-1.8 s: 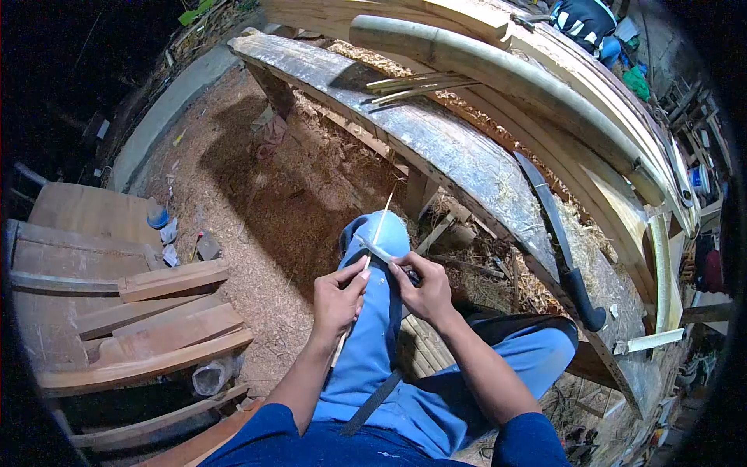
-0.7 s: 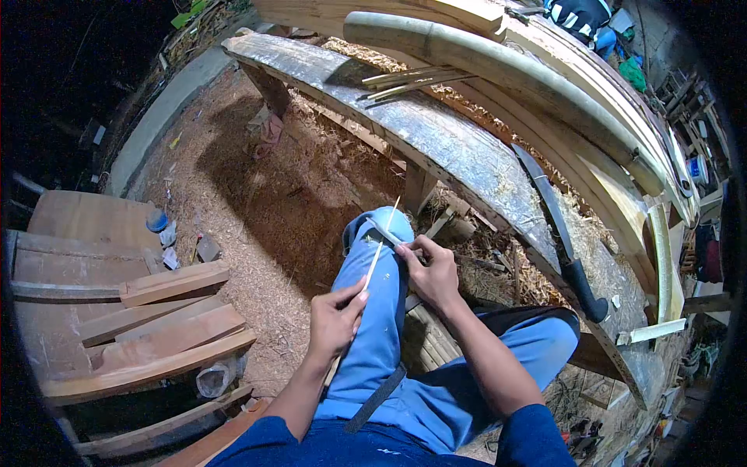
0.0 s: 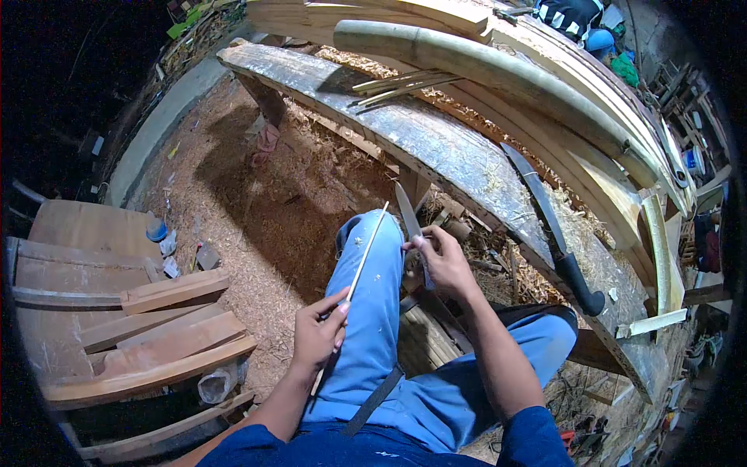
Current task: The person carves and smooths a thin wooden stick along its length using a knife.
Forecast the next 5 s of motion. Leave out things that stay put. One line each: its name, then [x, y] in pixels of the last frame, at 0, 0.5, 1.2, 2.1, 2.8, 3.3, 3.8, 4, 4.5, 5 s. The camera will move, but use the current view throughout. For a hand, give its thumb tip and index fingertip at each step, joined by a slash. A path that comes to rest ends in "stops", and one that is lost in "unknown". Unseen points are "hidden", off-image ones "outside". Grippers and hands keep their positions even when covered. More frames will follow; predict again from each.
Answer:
thin wooden stick: [349, 297] [350, 293] [359, 274] [367, 278] [365, 277] [345, 322] [367, 277] [361, 291] [368, 277] [354, 307]
small carving knife: [414, 233] [443, 206] [431, 239] [388, 249] [388, 250] [396, 245] [390, 251] [394, 248] [388, 250] [401, 244]
left hand: [349, 307]/[351, 293] [349, 303]/[351, 290] [356, 290]/[359, 275] [364, 289]/[369, 277] [365, 284]/[369, 272] [331, 342]/[335, 330] [372, 288]/[370, 274] [359, 305]/[359, 292] [371, 289]/[373, 274] [349, 319]/[354, 307]
right hand: [413, 240]/[416, 235] [440, 214]/[431, 227] [437, 243]/[428, 256] [389, 256]/[412, 265] [388, 256]/[407, 267] [394, 250]/[416, 265] [389, 257]/[408, 271] [392, 254]/[413, 267] [389, 255]/[407, 268] [399, 250]/[416, 264]

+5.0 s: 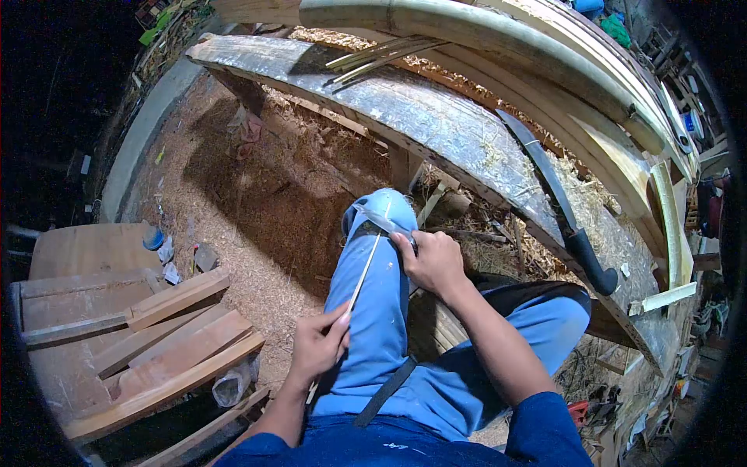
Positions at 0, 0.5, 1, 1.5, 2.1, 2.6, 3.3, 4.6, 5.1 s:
thin wooden stick: [351, 305] [370, 261] [352, 315] [373, 266] [370, 276] [367, 259] [372, 257] [375, 254] [371, 269]
small carving knife: [396, 230] [386, 237] [389, 231] [395, 235] [388, 239] [382, 242] [385, 242] [388, 239] [389, 237]
left hand: [347, 318]/[351, 304] [373, 263]/[375, 244] [350, 328]/[353, 308] [374, 276]/[373, 255] [371, 295]/[369, 276] [366, 274]/[365, 257] [374, 259]/[374, 244] [377, 254]/[380, 245] [369, 283]/[371, 269]
right hand: [394, 237]/[415, 249] [387, 245]/[407, 256] [389, 238]/[411, 250] [394, 242]/[409, 252] [388, 245]/[406, 256] [381, 250]/[406, 258] [386, 250]/[407, 260] stops

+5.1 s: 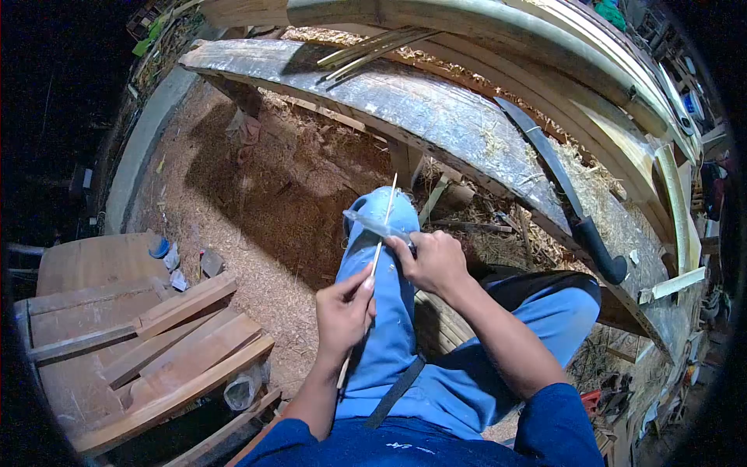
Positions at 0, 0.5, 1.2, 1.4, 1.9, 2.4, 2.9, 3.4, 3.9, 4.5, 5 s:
thin wooden stick: [373, 267] [372, 285] [375, 265] [371, 286] [379, 272] [378, 261] [359, 305] [380, 261] [379, 251] [376, 281] [379, 264]
small carving knife: [391, 233] [400, 226] [397, 230] [396, 226] [401, 226] [396, 235] [395, 219] [393, 239] [387, 237] [394, 231] [393, 237]
left hand: [372, 281]/[374, 267] [367, 305]/[371, 290] [372, 282]/[375, 266] [365, 308]/[368, 293] [374, 293]/[377, 279] [378, 270]/[379, 255] [349, 326]/[353, 309] [382, 271]/[382, 251] [378, 247]/[381, 247] [367, 296]/[373, 286] [384, 271]/[382, 259]
right hand: [390, 242]/[414, 253] [400, 234]/[422, 245] [391, 238]/[416, 248] [394, 235]/[419, 246] [399, 232]/[423, 246] [393, 241]/[417, 253] [395, 225]/[420, 241] [390, 246]/[419, 260] [384, 244]/[419, 256] [388, 236]/[418, 249] [386, 247]/[418, 256]

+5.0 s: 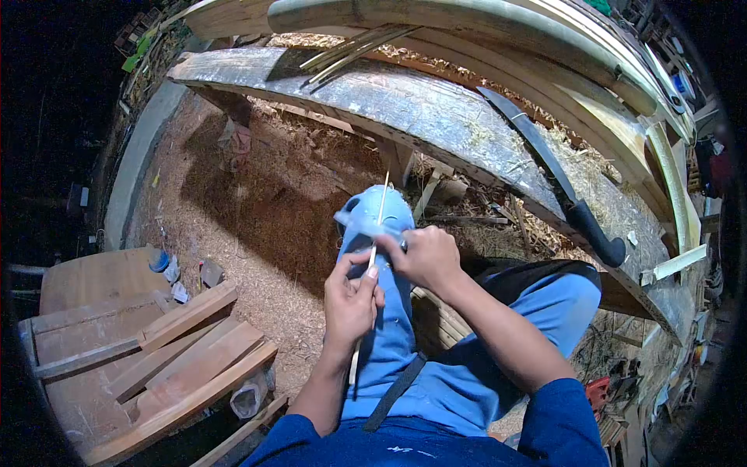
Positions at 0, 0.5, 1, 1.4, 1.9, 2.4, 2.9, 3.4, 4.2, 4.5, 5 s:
thin wooden stick: [371, 262] [369, 261] [356, 304] [363, 295] [365, 289] [367, 257] [370, 250] [366, 257] [369, 268] [370, 252] [365, 276]
small carving knife: [384, 233] [382, 232] [393, 222] [391, 227] [396, 220] [379, 230] [380, 233] [382, 230] [388, 221] [382, 235] [387, 224]
left hand: [376, 268]/[374, 256] [376, 267]/[372, 255] [352, 322]/[353, 309] [361, 311]/[362, 298] [361, 304]/[364, 292] [366, 264]/[371, 256] [371, 250]/[370, 244] [369, 260]/[374, 246] [368, 287]/[370, 270] [370, 255]/[369, 243] [363, 298]/[364, 281]
right hand: [377, 244]/[411, 251] [376, 240]/[409, 251] [385, 225]/[415, 242] [384, 232]/[416, 247] [389, 225]/[419, 241] [375, 237]/[407, 249] [375, 241]/[408, 252] [377, 240]/[408, 249] [384, 228]/[413, 243] [379, 242]/[410, 258] [381, 231]/[414, 245]

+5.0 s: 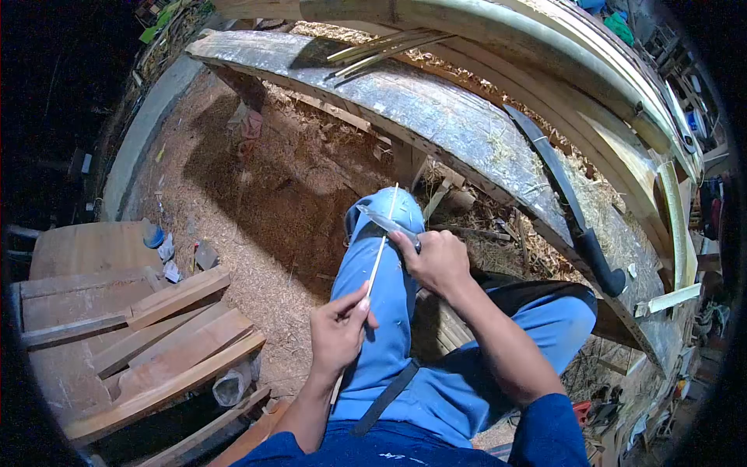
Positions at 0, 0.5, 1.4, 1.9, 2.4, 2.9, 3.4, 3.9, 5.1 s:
thin wooden stick: [372, 280] [382, 265] [356, 310] [366, 288] [368, 263] [371, 258] [372, 258] [380, 266] [392, 274]
small carving knife: [398, 230] [406, 237] [404, 235] [397, 234] [400, 247] [396, 248] [397, 251] [403, 226] [412, 220]
left hand: [367, 302]/[370, 285] [384, 269]/[388, 254] [351, 324]/[355, 308] [359, 306]/[362, 285] [368, 267]/[371, 248] [372, 262]/[369, 243] [371, 262]/[372, 249] [380, 272]/[383, 257] [390, 280]/[394, 264]
right hand: [393, 236]/[422, 253] [401, 244]/[423, 262] [403, 239]/[424, 264] [400, 242]/[425, 236] [402, 255]/[404, 245] [399, 256]/[404, 249] [402, 259]/[409, 256] [406, 235]/[412, 230] [415, 227]/[423, 224]

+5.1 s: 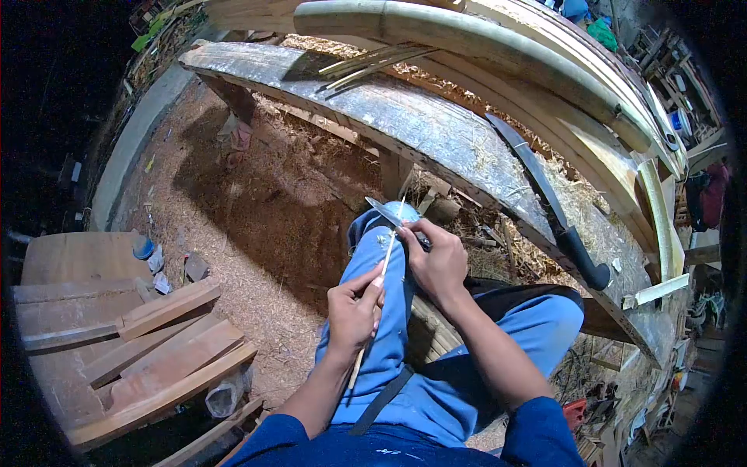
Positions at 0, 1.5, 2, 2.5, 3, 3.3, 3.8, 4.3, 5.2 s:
thin wooden stick: [383, 277] [374, 275] [361, 314] [378, 274] [373, 289] [366, 311] [375, 282] [370, 298] [370, 286]
small carving knife: [400, 224] [393, 255] [406, 227] [393, 253] [400, 229] [412, 217] [397, 243] [410, 223] [401, 242]
left hand: [381, 282]/[384, 267] [375, 281]/[377, 266] [357, 330]/[361, 317] [380, 275]/[382, 259] [367, 307]/[371, 292] [355, 334]/[361, 319] [381, 295]/[375, 276] [372, 303]/[371, 290] [366, 304]/[369, 293]
right hand: [403, 231]/[411, 229] [399, 265]/[404, 261] [410, 235]/[417, 232] [397, 262]/[403, 257] [403, 235]/[410, 233] [417, 223]/[422, 222] [401, 253]/[407, 248] [412, 228]/[419, 227] [403, 250]/[410, 246]

